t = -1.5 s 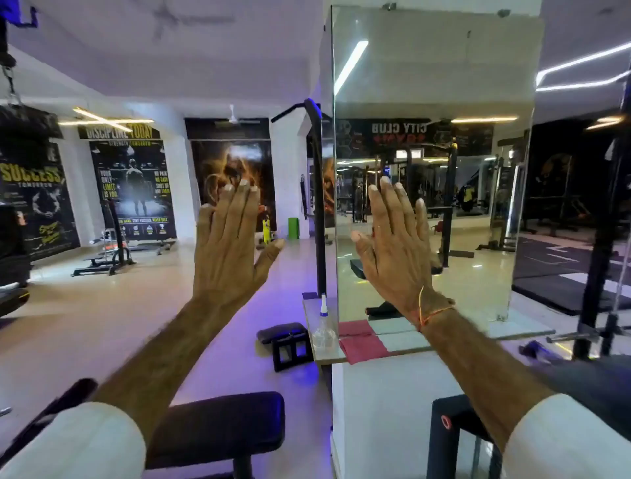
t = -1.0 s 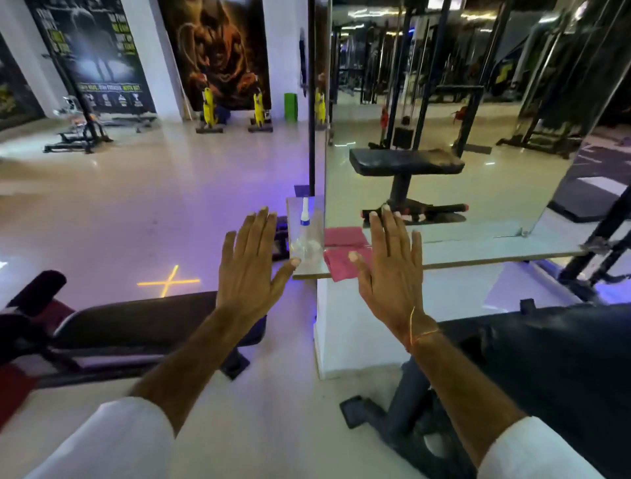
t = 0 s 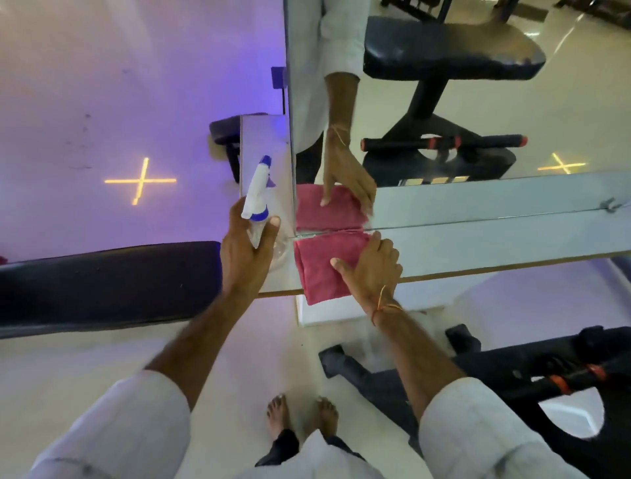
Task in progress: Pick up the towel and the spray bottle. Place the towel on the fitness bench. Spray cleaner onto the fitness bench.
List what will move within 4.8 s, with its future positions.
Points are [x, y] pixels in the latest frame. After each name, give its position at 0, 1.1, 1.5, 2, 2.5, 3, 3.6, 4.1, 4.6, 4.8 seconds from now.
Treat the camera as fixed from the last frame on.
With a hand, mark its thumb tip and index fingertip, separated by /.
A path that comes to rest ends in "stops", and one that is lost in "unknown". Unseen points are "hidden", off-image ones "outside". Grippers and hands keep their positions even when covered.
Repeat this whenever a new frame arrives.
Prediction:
red folded towel: [325, 264] [127, 319] [47, 320] [75, 277] [99, 283] [119, 277] stops
clear spray bottle with white and blue nozzle: [262, 217] [42, 356] outside outside [43, 292] [8, 306] outside outside outside outside
left hand: [275, 220]/[251, 203] [29, 328]/[25, 333] outside outside [47, 278]/[47, 271] [18, 293]/[11, 281] outside outside outside outside
right hand: [331, 257]/[375, 239] [108, 307]/[111, 301] [22, 295]/[32, 303] [58, 261]/[66, 253] [106, 278]/[107, 260] [63, 295]/[64, 273] [0, 319]/outside [4, 320]/outside [14, 319]/[17, 289] [35, 314]/[42, 282]

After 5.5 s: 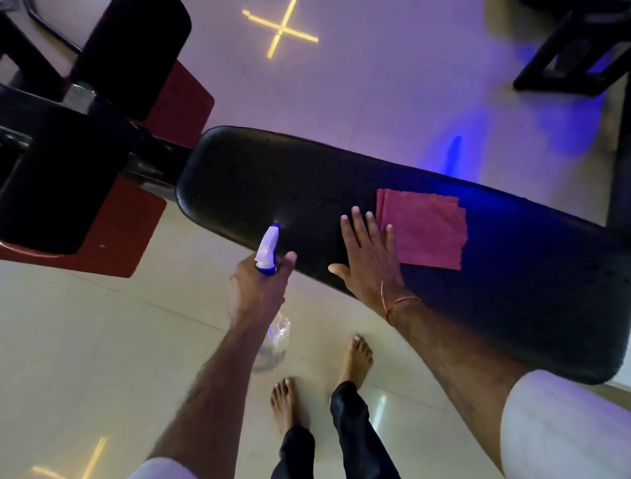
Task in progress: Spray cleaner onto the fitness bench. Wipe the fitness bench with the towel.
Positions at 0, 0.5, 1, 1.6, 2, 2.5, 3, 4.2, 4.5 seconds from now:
red folded towel: [424, 228] [424, 228] [424, 228] [424, 228] [405, 236] [533, 286] [537, 314] [246, 176] [250, 158]
clear spray bottle with white and blue nozzle: [269, 298] [272, 343] [304, 292] [330, 236] [360, 188] [465, 217] [443, 222] stops
left hand: [292, 249]/[287, 263] [299, 308]/[282, 325] [340, 259]/[321, 271] [368, 207]/[359, 203] [400, 170]/[381, 170] [506, 215]/[512, 199] [465, 263]/[446, 275] [215, 161]/[205, 134] [248, 147]/[240, 122]
right hand: [330, 263]/[348, 213] [334, 274]/[351, 228] [347, 261]/[383, 207] [374, 216]/[405, 182] [414, 219]/[428, 215] [592, 266]/[577, 255] [616, 304]/[581, 281] [264, 156]/[269, 143] [264, 161]/[274, 139]

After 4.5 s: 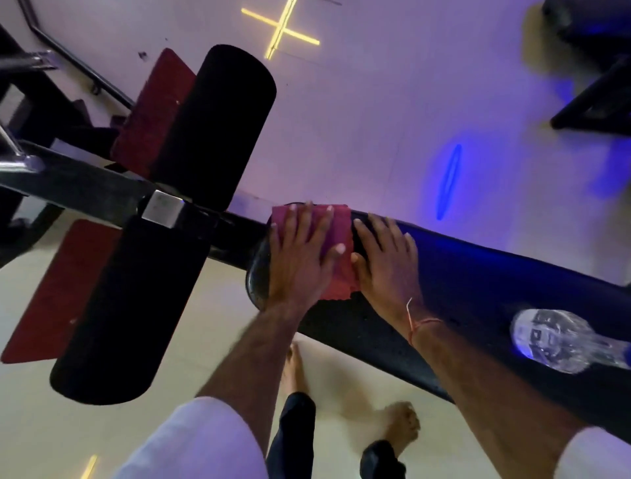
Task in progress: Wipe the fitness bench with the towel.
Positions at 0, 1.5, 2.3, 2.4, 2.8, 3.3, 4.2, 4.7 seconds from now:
red folded towel: [330, 242] [328, 255] [302, 258] [291, 243] [290, 264] [335, 294] [355, 245] [376, 240]
left hand: [341, 242]/[325, 206] [335, 258]/[318, 223] [306, 260]/[271, 238] [289, 247]/[252, 234] [295, 273]/[254, 268] [345, 306]/[309, 286] [371, 251]/[355, 215] [396, 241]/[391, 213]
right hand: [354, 252]/[360, 223] [357, 255]/[360, 222] [351, 273]/[350, 237] [350, 272]/[348, 236] [352, 272]/[349, 236] [357, 271]/[350, 237] [404, 277]/[409, 244] [421, 282]/[436, 253]

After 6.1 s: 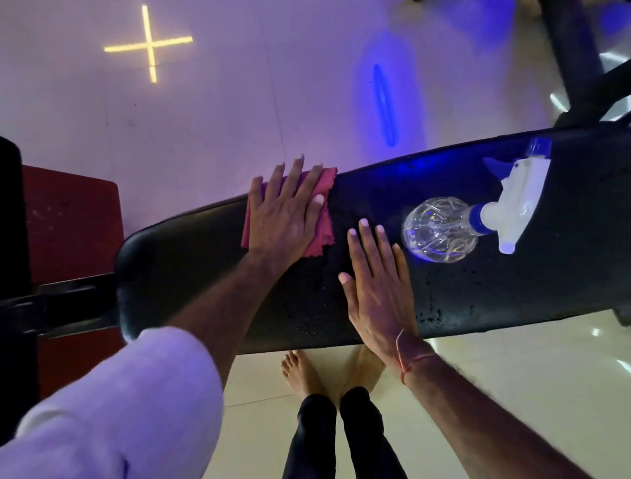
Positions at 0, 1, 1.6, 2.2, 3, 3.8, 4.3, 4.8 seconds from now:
red folded towel: [308, 205] [280, 278] [284, 310] [292, 304] [334, 294] [347, 243] [380, 204] [374, 224]
left hand: [318, 196]/[314, 164] [287, 284]/[279, 245] [302, 321]/[277, 291] [311, 309]/[273, 285] [352, 306]/[338, 269] [358, 256]/[366, 217] [389, 207]/[398, 168] [380, 236]/[390, 197]
right hand: [349, 270]/[358, 231] [342, 286]/[345, 248] [353, 300]/[345, 260] [361, 305]/[349, 269] [380, 301]/[376, 262] [378, 293]/[393, 261] [383, 284]/[415, 268] [389, 286]/[417, 267]

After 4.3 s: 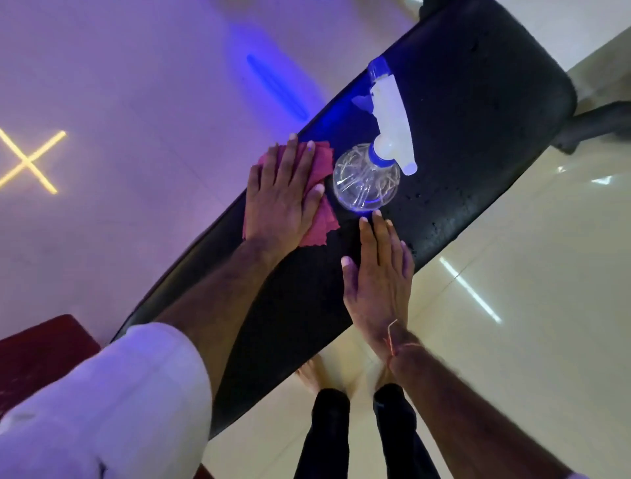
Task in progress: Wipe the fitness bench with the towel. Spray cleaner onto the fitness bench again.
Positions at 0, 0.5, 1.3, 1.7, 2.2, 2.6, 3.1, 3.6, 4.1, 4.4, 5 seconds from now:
red folded towel: [308, 186] [314, 206] [348, 255] [385, 254] [378, 244] [357, 246] [319, 227] [307, 244] stops
clear spray bottle with white and blue nozzle: [377, 160] [377, 160] [377, 160] [377, 160] [377, 160] [377, 160] [377, 160] [373, 161] [548, 121] [599, 113] [627, 186]
left hand: [316, 184]/[303, 145] [324, 213]/[312, 174] [370, 253]/[343, 226] [410, 247]/[372, 232] [399, 244]/[357, 231] [376, 247]/[337, 224] [340, 225]/[287, 203] [363, 234]/[313, 178] [468, 154]/[428, 85] [493, 140]/[447, 69] [498, 139]/[452, 92]
right hand: [353, 252]/[371, 221] [359, 251]/[372, 219] [411, 235]/[394, 214] [424, 230]/[399, 212] [423, 228]/[399, 211] [407, 235]/[394, 208] [385, 236]/[396, 191] [333, 159]/[355, 113] [517, 50]/[514, 36] [565, 41]/[559, 32] [594, 112]/[578, 123]

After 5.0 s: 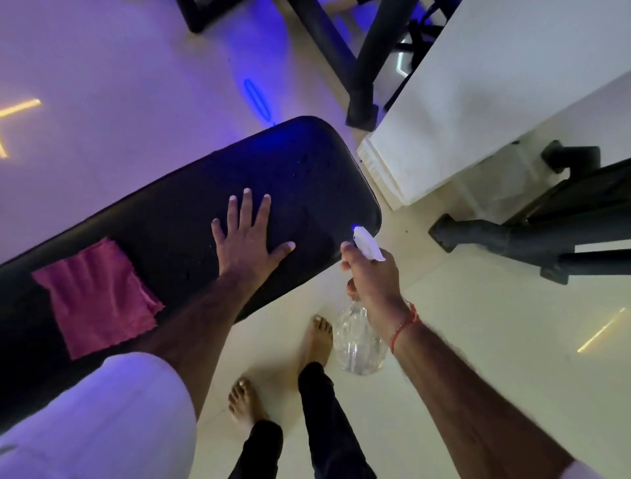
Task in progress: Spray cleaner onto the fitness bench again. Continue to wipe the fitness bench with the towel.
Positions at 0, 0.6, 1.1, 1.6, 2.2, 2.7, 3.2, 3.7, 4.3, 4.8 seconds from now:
red folded towel: [97, 297] [97, 297] [97, 297] [97, 297] [108, 294] outside [19, 411] [166, 319] [301, 163] [302, 163]
clear spray bottle with white and blue nozzle: [363, 308] [281, 326] [287, 356] [230, 316] [184, 268] [29, 297] [54, 295] stops
left hand: [294, 242]/[263, 194] [208, 301]/[164, 255] [190, 319]/[144, 271] [139, 309]/[86, 276] [56, 287]/[48, 298] outside outside [141, 336]/[124, 300] [280, 165]/[267, 138] [307, 212]/[260, 146]
right hand: [347, 243]/[347, 246] [232, 268]/[239, 267] [231, 305]/[237, 299] [165, 270]/[174, 278] [121, 230]/[136, 239] outside [70, 338]/[88, 277] [154, 291]/[166, 276] [314, 143]/[327, 127] [286, 161]/[286, 132]

